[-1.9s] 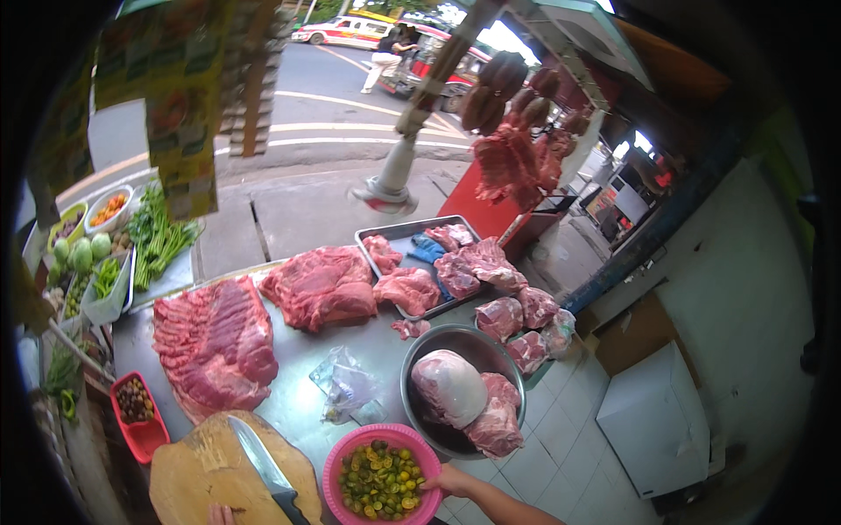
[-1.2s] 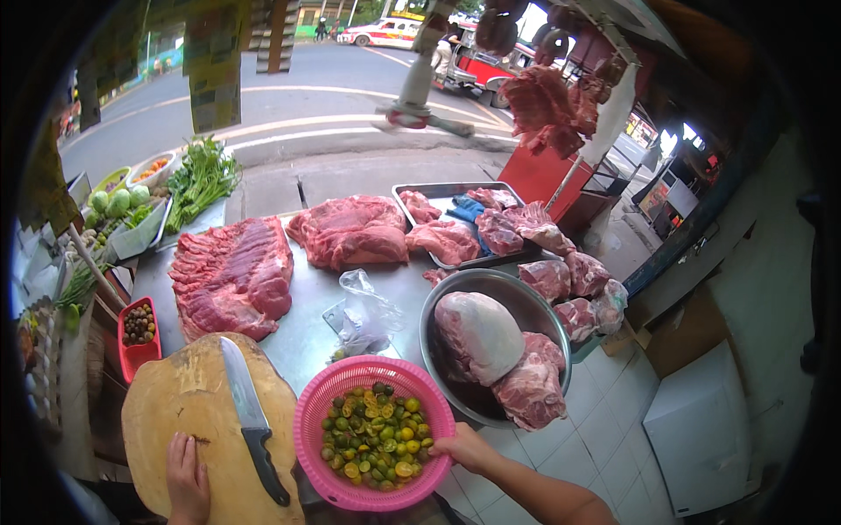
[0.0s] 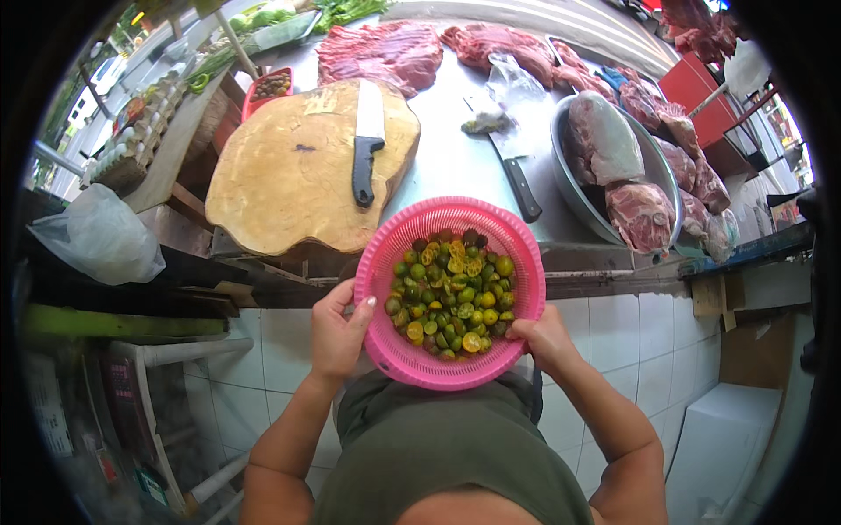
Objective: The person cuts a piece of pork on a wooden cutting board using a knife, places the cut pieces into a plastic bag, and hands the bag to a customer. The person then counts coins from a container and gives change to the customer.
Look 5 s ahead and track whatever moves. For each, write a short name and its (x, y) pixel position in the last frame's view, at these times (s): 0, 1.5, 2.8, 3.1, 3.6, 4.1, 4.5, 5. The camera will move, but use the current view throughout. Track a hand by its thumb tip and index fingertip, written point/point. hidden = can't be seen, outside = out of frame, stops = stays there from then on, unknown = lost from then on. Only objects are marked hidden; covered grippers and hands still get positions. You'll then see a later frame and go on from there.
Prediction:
bunch of calamansi halves: (451, 295) (439, 300) (440, 304) (437, 300) (436, 305) (435, 304) (434, 308) (431, 300)
left hand: (373, 302)/(379, 285) (425, 323)/(423, 280) (435, 293)/(422, 291) (429, 295)/(418, 295) (431, 291)/(418, 299) (428, 285)/(427, 289) (428, 298)/(417, 281) (438, 307)/(423, 271)
right hand: (511, 332)/(507, 326) (426, 322)/(427, 274) (444, 291)/(443, 267) (438, 323)/(430, 277) (442, 280)/(442, 276) (430, 272)/(444, 281) (435, 294)/(438, 265) (438, 307)/(430, 271)

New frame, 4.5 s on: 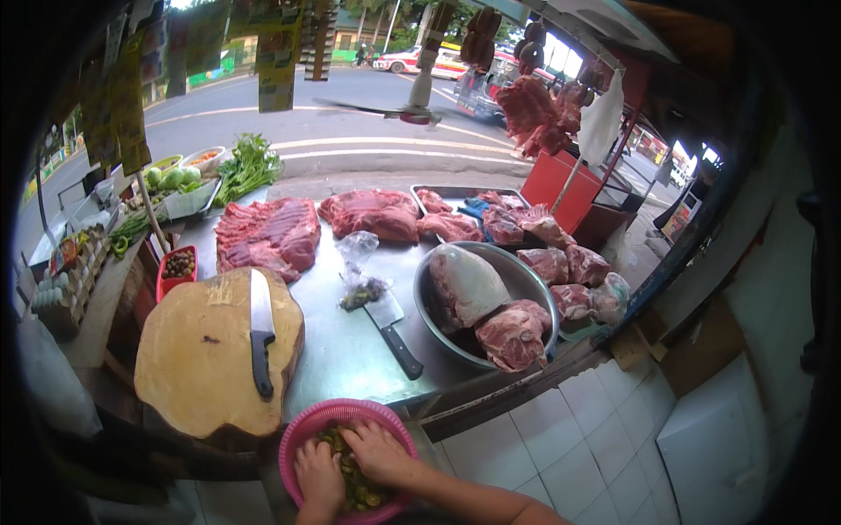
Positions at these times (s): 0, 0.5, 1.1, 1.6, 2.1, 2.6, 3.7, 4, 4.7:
bunch of calamansi halves: (351, 469) (347, 462) (346, 457) (345, 452) (344, 457) (348, 454) (350, 460) (353, 461) (356, 449)
left hand: (343, 461)/(329, 449) (354, 467)/(333, 439) (319, 435)/(336, 434) (315, 430)/(336, 434) (331, 434)/(340, 428) (357, 448)/(358, 441) (353, 455)/(356, 440) (350, 450)/(353, 442) (341, 428)/(349, 428)
right hand: (348, 457)/(344, 432) (354, 467)/(339, 438) (335, 454)/(330, 433) (334, 448)/(339, 437) (339, 433)/(341, 438) (354, 435)/(351, 427) (353, 441)/(347, 434) (352, 452)/(342, 434) (350, 441)/(345, 431)

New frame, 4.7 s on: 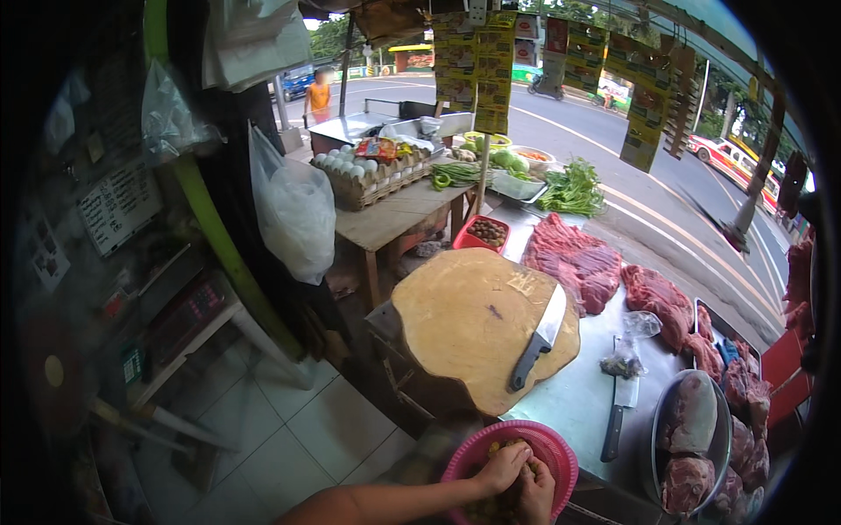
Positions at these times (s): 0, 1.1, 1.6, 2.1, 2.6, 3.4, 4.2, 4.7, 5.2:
bunch of calamansi halves: (516, 474) (504, 481) (501, 480) (506, 474) (503, 480) (502, 482) (504, 480) (514, 477) (514, 479)
left hand: (526, 451)/(530, 455) (518, 468)/(508, 470) (485, 489)/(495, 461) (514, 465)/(511, 456) (509, 467)/(509, 459) (509, 459)/(502, 471) (507, 466)/(523, 453) (515, 473)/(519, 466) (516, 473)/(523, 462)
right hand: (521, 465)/(523, 455) (532, 462)/(533, 473) (487, 510)/(526, 469) (501, 474)/(523, 451) (515, 470)/(521, 461) (517, 464)/(516, 472) (514, 466)/(525, 453) (515, 476)/(524, 456) (515, 478)/(525, 460)

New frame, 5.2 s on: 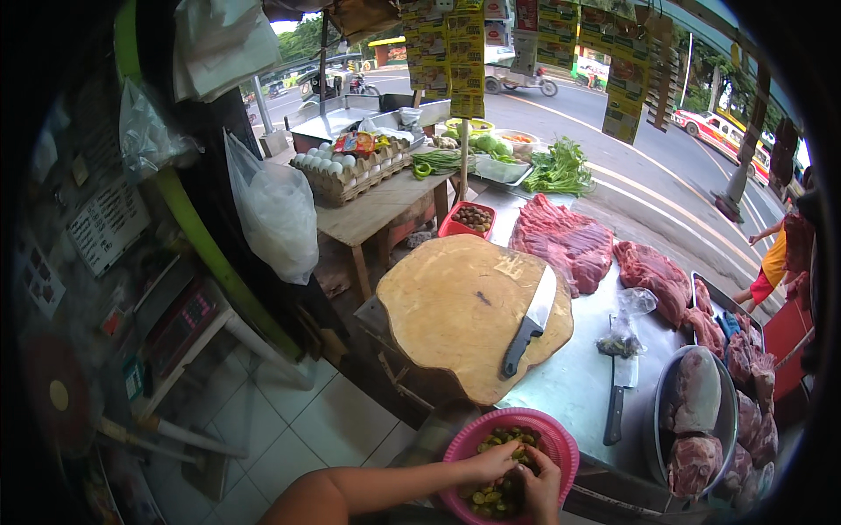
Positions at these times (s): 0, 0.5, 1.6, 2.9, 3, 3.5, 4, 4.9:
bunch of calamansi halves: (515, 467) (512, 469) (504, 471) (498, 466) (498, 466) (507, 474) (506, 473) (509, 466)
left hand: (517, 461)/(524, 450) (527, 450)/(524, 462) (499, 451)/(505, 428) (502, 443)/(504, 448) (505, 442)/(506, 450) (520, 434)/(513, 453) (501, 469)/(506, 443) (522, 453)/(526, 444)
right hand: (516, 467)/(526, 447) (518, 460)/(520, 455) (527, 462)/(543, 442) (513, 453)/(516, 450) (513, 451)/(514, 454) (523, 459)/(521, 462) (496, 498)/(522, 455) (510, 470)/(529, 443)

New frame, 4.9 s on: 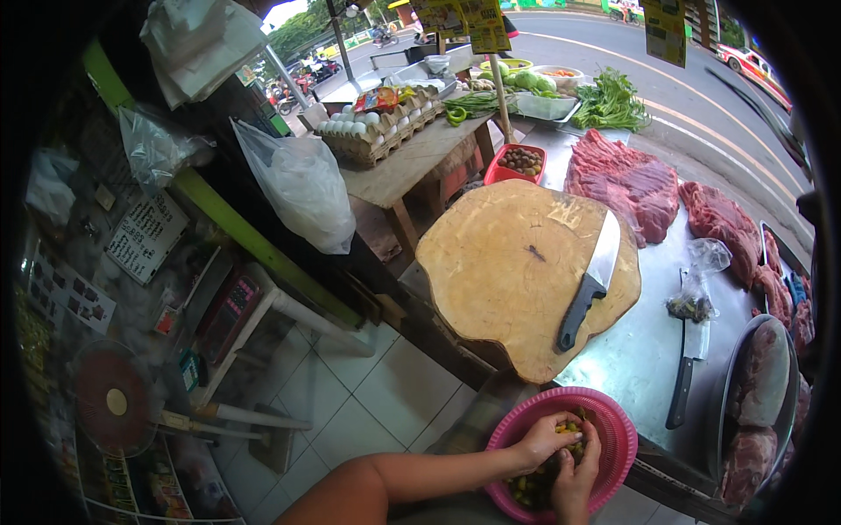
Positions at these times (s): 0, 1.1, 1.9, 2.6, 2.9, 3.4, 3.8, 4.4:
left hand: (578, 434)/(584, 422) (578, 424)/(579, 434) (572, 419)/(586, 417) (567, 410)/(583, 424) (572, 399)/(584, 424) (563, 403)/(584, 419) (575, 415)/(590, 420) (531, 474)/(549, 420)
right hand: (562, 454)/(586, 424) (586, 441)/(582, 446) (589, 433)/(587, 417) (568, 440)/(568, 421) (569, 437)/(567, 422) (568, 420)/(559, 433) (591, 416)/(583, 419) (555, 471)/(595, 437)

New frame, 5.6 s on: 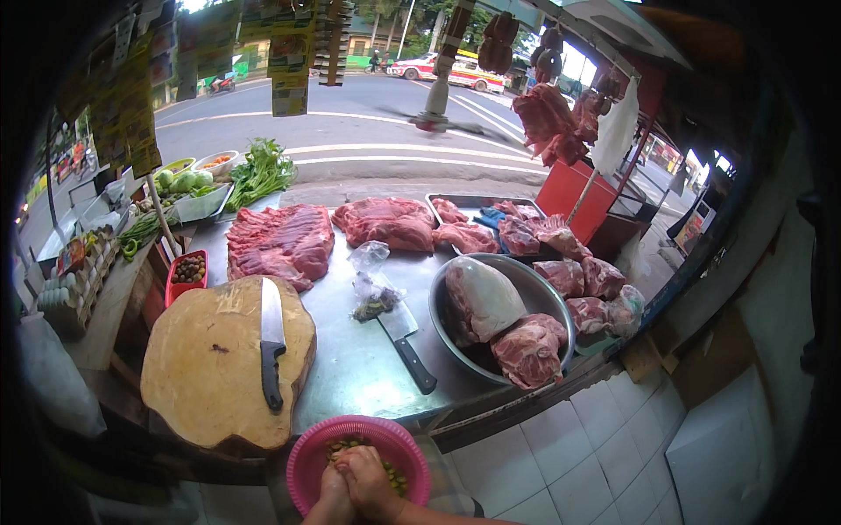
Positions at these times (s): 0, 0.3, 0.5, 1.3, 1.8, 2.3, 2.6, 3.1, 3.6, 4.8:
left hand: (335, 454)/(346, 454) (338, 456)/(352, 457) (343, 458)/(361, 460) (339, 452)/(358, 451) (332, 447)/(367, 448) (341, 451)/(365, 449) (340, 454)/(364, 449) (346, 448)/(364, 445) (350, 448)/(367, 445) (341, 456)/(356, 453)

